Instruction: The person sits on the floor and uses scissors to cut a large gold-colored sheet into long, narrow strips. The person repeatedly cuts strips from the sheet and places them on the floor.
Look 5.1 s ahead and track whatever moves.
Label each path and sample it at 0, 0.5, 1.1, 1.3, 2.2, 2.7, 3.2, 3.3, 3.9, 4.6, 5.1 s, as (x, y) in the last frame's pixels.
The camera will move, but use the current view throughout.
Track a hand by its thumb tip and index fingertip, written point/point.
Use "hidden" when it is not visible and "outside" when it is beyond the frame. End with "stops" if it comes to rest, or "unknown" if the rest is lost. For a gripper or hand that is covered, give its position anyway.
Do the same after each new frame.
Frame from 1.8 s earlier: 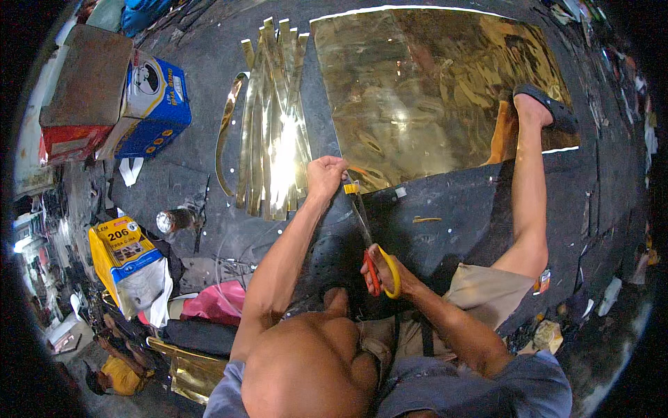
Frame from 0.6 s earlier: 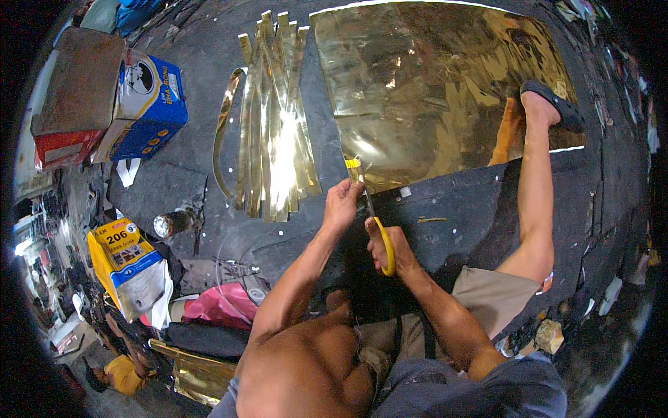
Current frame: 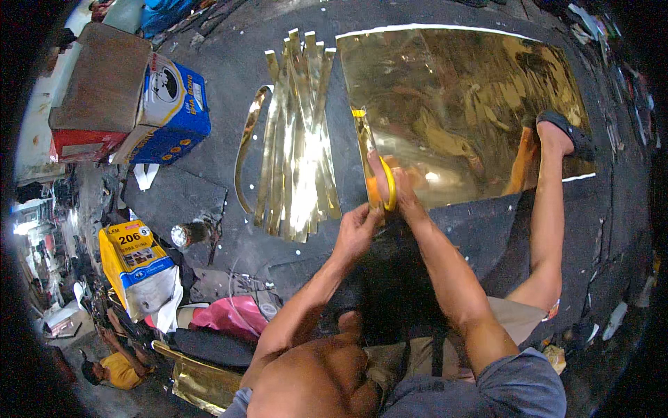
scissors with red and yellow handles: (374, 155) (353, 59) (356, 45) (376, 63) (402, 257) (400, 247) (402, 244) (403, 237) (384, 152) (360, 53) (366, 50)
large gold sheet: (461, 113) (474, 106) (486, 107) (486, 107) (479, 123) (478, 121) (477, 123) (477, 122) (476, 115) (489, 101) (489, 101)
narrow gold strip: hidden (365, 142) (335, 133) (333, 131) (328, 138) (328, 138) (328, 138) (328, 138) (328, 138) (328, 138) hidden
narrow gold strip: hidden hidden hidden hidden hidden hidden hidden hidden hidden (368, 124) (333, 129)
left hand: (380, 207)/(383, 214) (376, 223)/(380, 227) (340, 223)/(340, 230) (327, 217)/(311, 194) (381, 185)/(378, 193) (386, 206)/(385, 212) (390, 208)/(396, 212) (391, 207)/(397, 211) (388, 211)/(392, 213) (386, 224)/(388, 234) (346, 222)/(338, 222)
right hand: (367, 175)/(374, 162) (348, 55)/(349, 84) (352, 36)/(354, 67) (379, 52)/(374, 86) (404, 258)/(396, 285) (397, 251)/(400, 279) (401, 248)/(401, 278) (400, 240)/(400, 271) (378, 158)/(382, 171) (357, 41)/(355, 73) (369, 41)/(366, 76)

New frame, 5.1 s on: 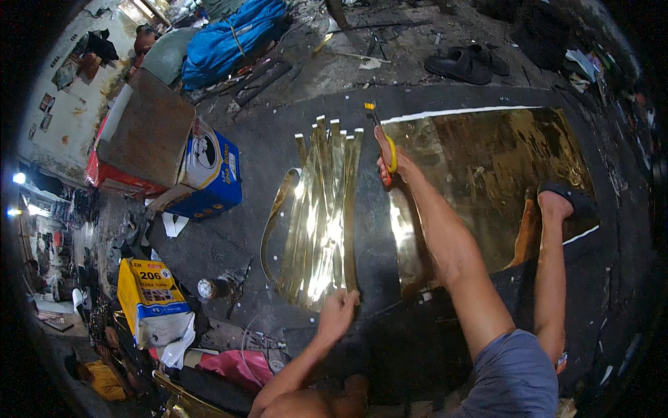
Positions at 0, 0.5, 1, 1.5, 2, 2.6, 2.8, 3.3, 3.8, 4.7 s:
scissors with red and yellow handles: (381, 141) (434, 306) (415, 326) (415, 314) (417, 313) (403, 224) (396, 189) (386, 136) (403, 155) (427, 325)
large gold sheet: (488, 188) (483, 203) (486, 206) (485, 206) (483, 204) (483, 198) (484, 193) (488, 188) (488, 188) (491, 205)
narrow gold strip: hidden hidden hidden hidden hidden hidden hidden (392, 214) (356, 211) (352, 217)
left hand: (357, 296)/(349, 296) (396, 265)/(389, 261) (399, 262)/(397, 266) (405, 282)/(400, 290) (407, 284)/(411, 286) (408, 286)/(412, 290) (408, 291)/(412, 294) (400, 303)/(403, 310) (351, 290)/(342, 269) (407, 261)/(405, 267)
right hand: (383, 133)/(381, 165) (442, 305)/(424, 331) (415, 329)/(408, 350) (413, 318)/(411, 341) (415, 315)/(414, 341) (401, 230)/(401, 249) (392, 183)/(395, 214) (383, 128)/(384, 160) (403, 148)/(402, 179) (429, 326)/(420, 350)

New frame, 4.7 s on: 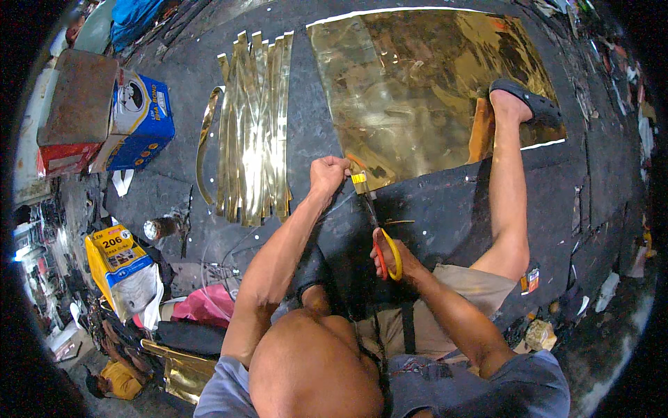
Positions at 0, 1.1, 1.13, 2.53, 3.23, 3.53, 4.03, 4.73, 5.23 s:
scissors with red and yellow handles: (377, 228) (371, 204) (370, 201) (323, 36) (360, 84) (428, 166) (450, 241) (397, 241) (340, 254)
large gold sheet: (433, 94) (433, 92) (434, 92) (434, 78) (434, 78) (434, 78) (428, 81) (399, 89) (385, 93)
narrow gold strip: hidden hidden hidden (327, 98) (281, 114) (268, 121) hidden hidden hidden
left hand: (348, 161)/(347, 168) (359, 179)/(367, 185) (360, 179)/(368, 185) (347, 191)/(355, 200) (318, 148)/(308, 116) (306, 134)/(282, 108) (359, 118)/(330, 117) (316, 136)/(311, 140) (317, 170)/(315, 176)
right hand: (377, 229)/(375, 258) (369, 207)/(375, 239) (368, 203)/(374, 235) (315, 24)/(317, 55) (381, 78)/(356, 116) (454, 170)/(414, 198) (474, 252)/(427, 269) (409, 245)/(386, 271) (344, 259)/(338, 283)

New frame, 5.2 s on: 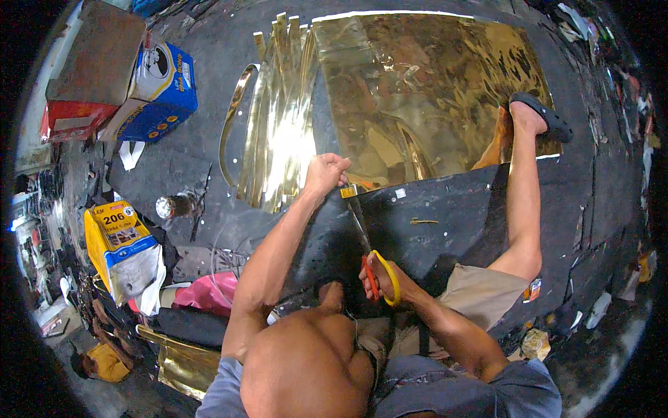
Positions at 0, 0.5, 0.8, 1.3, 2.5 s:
scissors with red and yellow handles: (368, 249) (370, 224) (367, 222) (367, 220) (332, 48)
large gold sheet: (430, 96) (435, 98) (435, 100) (432, 97) (440, 78)
left hand: (348, 162)/(346, 168) (349, 165)/(344, 174) (353, 182)/(348, 192) (353, 182)/(352, 191) (354, 197)/(356, 200)
right hand: (375, 253)/(361, 278) (367, 229)/(368, 252) (364, 227)/(368, 255) (363, 226)/(368, 252) (326, 35)/(335, 66)

